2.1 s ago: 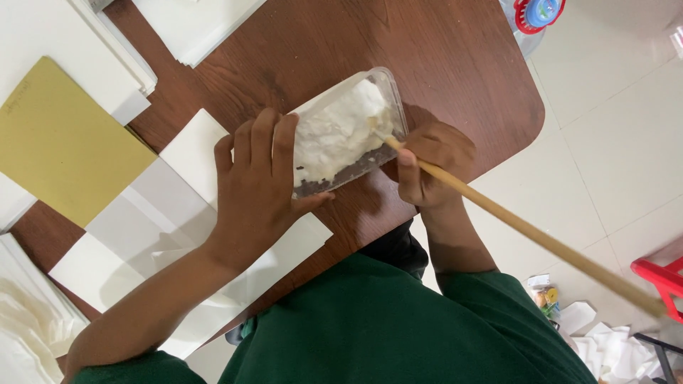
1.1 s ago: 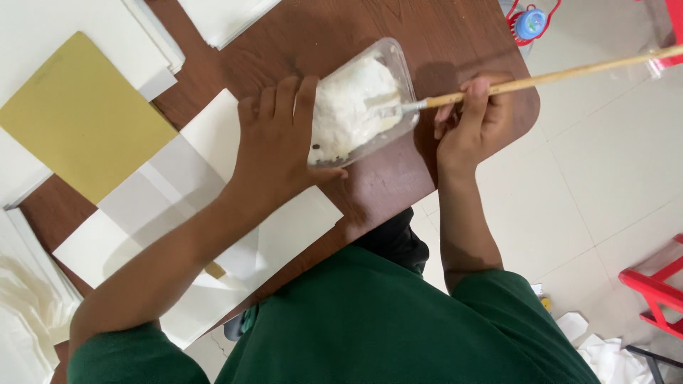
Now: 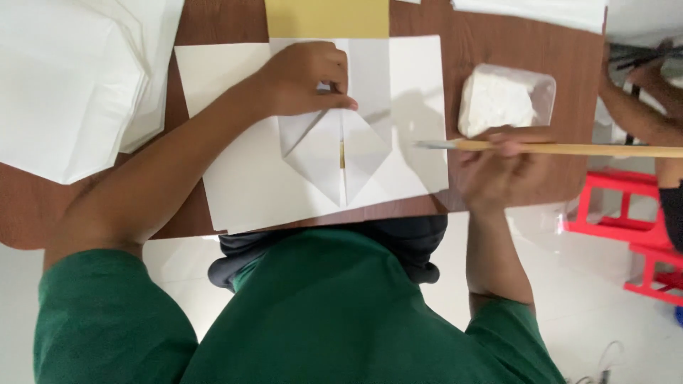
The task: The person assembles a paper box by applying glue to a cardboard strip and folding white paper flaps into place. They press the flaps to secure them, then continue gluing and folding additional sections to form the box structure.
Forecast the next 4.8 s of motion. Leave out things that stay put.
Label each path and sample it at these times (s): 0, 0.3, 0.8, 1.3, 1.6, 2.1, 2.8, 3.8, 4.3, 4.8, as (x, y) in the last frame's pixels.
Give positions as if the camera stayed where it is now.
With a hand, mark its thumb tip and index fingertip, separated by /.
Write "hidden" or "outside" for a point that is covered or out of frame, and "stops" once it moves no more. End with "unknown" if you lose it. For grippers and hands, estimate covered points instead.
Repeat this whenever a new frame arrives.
long wooden glue brush: (566, 149) (480, 162) (407, 197) (458, 112) (435, 186) (451, 177) (450, 152) (450, 168) (452, 143) (463, 74)
left hand: (353, 107)/(334, 103) (351, 112)/(327, 103) (353, 108)/(329, 103) (356, 103)/(323, 102) (352, 101)/(322, 101) (352, 98)/(320, 100) (352, 100)/(317, 100) (351, 97)/(321, 102) stops
right hand: (511, 142)/(502, 147) (386, 138)/(384, 134) (346, 159)/(365, 148) (372, 117)/(368, 121) (375, 157)/(392, 150) (377, 151)/(385, 144) (365, 149)/(359, 143) (367, 134)/(377, 133) (365, 140)/(366, 136) (410, 95)/(397, 104)

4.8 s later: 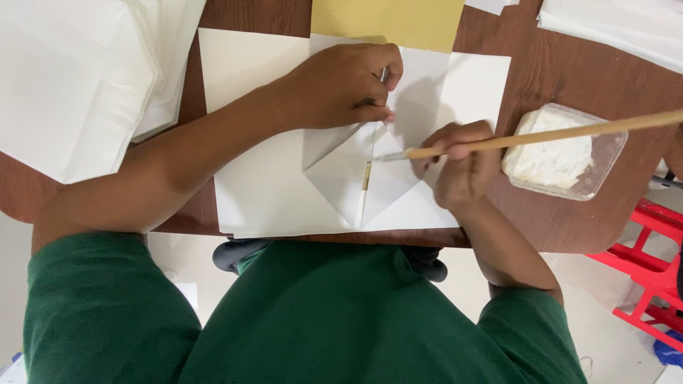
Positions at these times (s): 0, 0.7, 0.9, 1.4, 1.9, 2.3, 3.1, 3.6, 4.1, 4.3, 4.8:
long wooden glue brush: (534, 138) (532, 101) (520, 171) (532, 124) (528, 197) (543, 118) (501, 191) (501, 219) (490, 228) (446, 247) (485, 213)
right hand: (464, 146)/(444, 144) (449, 121)/(436, 127) (438, 143)/(424, 144) (457, 139)/(443, 144) (438, 159)/(430, 158) (445, 127)/(434, 132) (401, 148)/(411, 148) (418, 162)/(421, 162) (412, 175)/(415, 168) (395, 185)/(408, 176) (399, 175)/(405, 172)

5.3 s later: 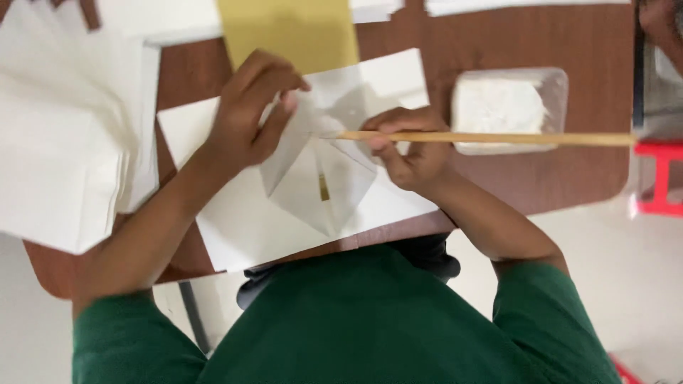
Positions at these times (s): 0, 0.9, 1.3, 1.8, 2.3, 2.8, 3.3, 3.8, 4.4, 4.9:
long wooden glue brush: (480, 138) (498, 118) (498, 115) (494, 105) stops
left hand: (289, 94)/(306, 89) (461, 96)/(457, 104) (463, 93)/(458, 98) (363, 101)/(356, 85) (305, 169)/(294, 159) (292, 167)/(291, 165) (291, 169)/(293, 168) (304, 172)/(292, 170) (303, 170)/(299, 167) (322, 178)/(308, 163)
right hand: (372, 141)/(379, 130) (616, 116)/(615, 124) (597, 110)/(602, 114) (644, 108)/(636, 112) (390, 167)/(393, 159) (338, 156)/(340, 150) (341, 152)/(340, 153) (339, 161)/(344, 160) (340, 162)/(337, 153) (322, 177)/(325, 152)

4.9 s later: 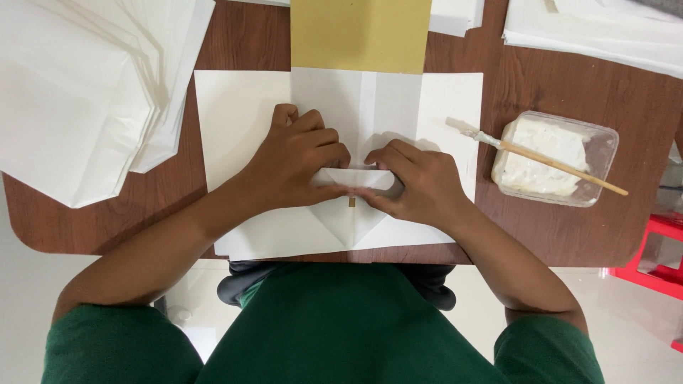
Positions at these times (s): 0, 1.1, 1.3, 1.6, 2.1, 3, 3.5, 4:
white paper bag with folded flaps: (354, 149) (352, 148) (353, 153) (355, 152) (356, 138) (358, 114) (354, 120) (354, 119)
yellow cardboard strip: (360, 30) (360, 30) (360, 30) (358, 40) (372, 33) (329, 18) (366, 23) outside
flat white paper sheet: hidden hidden hidden hidden hidden (175, 29) (299, 2) outside
left hand: (352, 186)/(342, 167) (327, 169)/(335, 169) (314, 129)/(319, 113) (324, 110)/(301, 53) (311, 82)/(326, 72) (290, 79)/(331, 92) (256, 87)/(311, 38) outside
right hand: (356, 186)/(367, 162) (384, 187)/(353, 197) (380, 199)/(373, 191) (365, 243)/(381, 201) (372, 212)/(386, 200) (360, 209)/(364, 197) (360, 214)/(366, 206) (366, 211)/(373, 211)

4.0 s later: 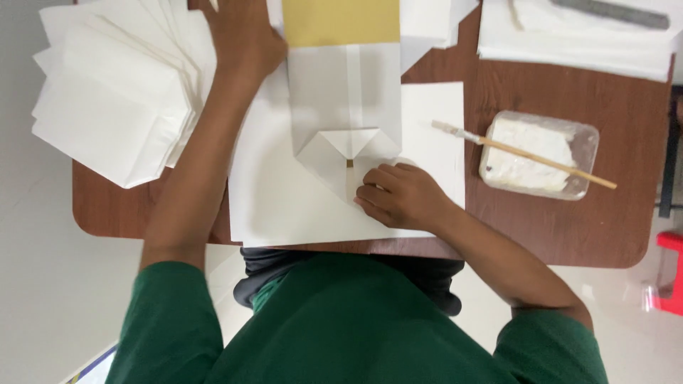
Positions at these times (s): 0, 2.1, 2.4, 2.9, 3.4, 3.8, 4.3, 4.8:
white paper bag with folded flaps: (347, 117) (355, 122) (353, 130) (350, 143) (349, 132) (342, 137) (344, 149) (343, 145)
yellow cardboard strip: (343, 19) hidden (363, 21) (349, 51) (349, 51) hidden hidden hidden
flat white paper sheet: (411, 27) hidden outside hidden hidden hidden hidden hidden
right hand: (358, 195)/(365, 195) (357, 202)/(358, 147) (358, 214)/(358, 158) (359, 218)/(355, 166) (359, 217)/(363, 196) (353, 221)/(364, 218) (347, 222)/(358, 212) (354, 203)/(357, 199)

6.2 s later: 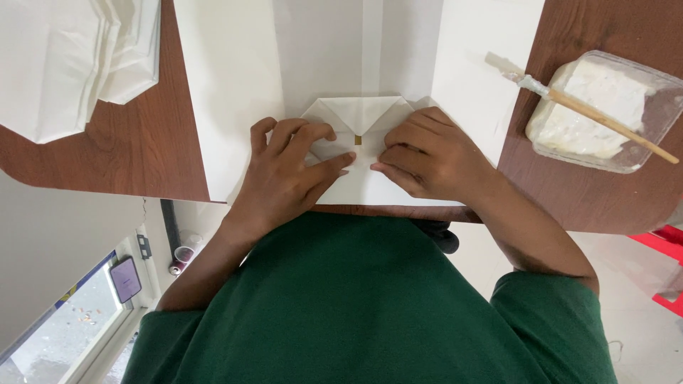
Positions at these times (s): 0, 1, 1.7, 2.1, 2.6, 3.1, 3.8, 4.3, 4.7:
left hand: (341, 163)/(345, 161) (334, 148)/(332, 151) (316, 149)/(319, 154) (304, 153)/(319, 156) (309, 169)/(316, 156) (336, 174)/(323, 164) (345, 142)/(331, 138) (336, 159)/(360, 128) (341, 153)/(357, 128)
right hand: (373, 159)/(385, 161) (373, 146)/(377, 143) (372, 139)/(378, 140) (367, 141)/(370, 140) (365, 162)/(367, 163) (363, 167)/(378, 157) (365, 137)/(376, 141) (363, 135)/(380, 139) (374, 141)/(382, 136)

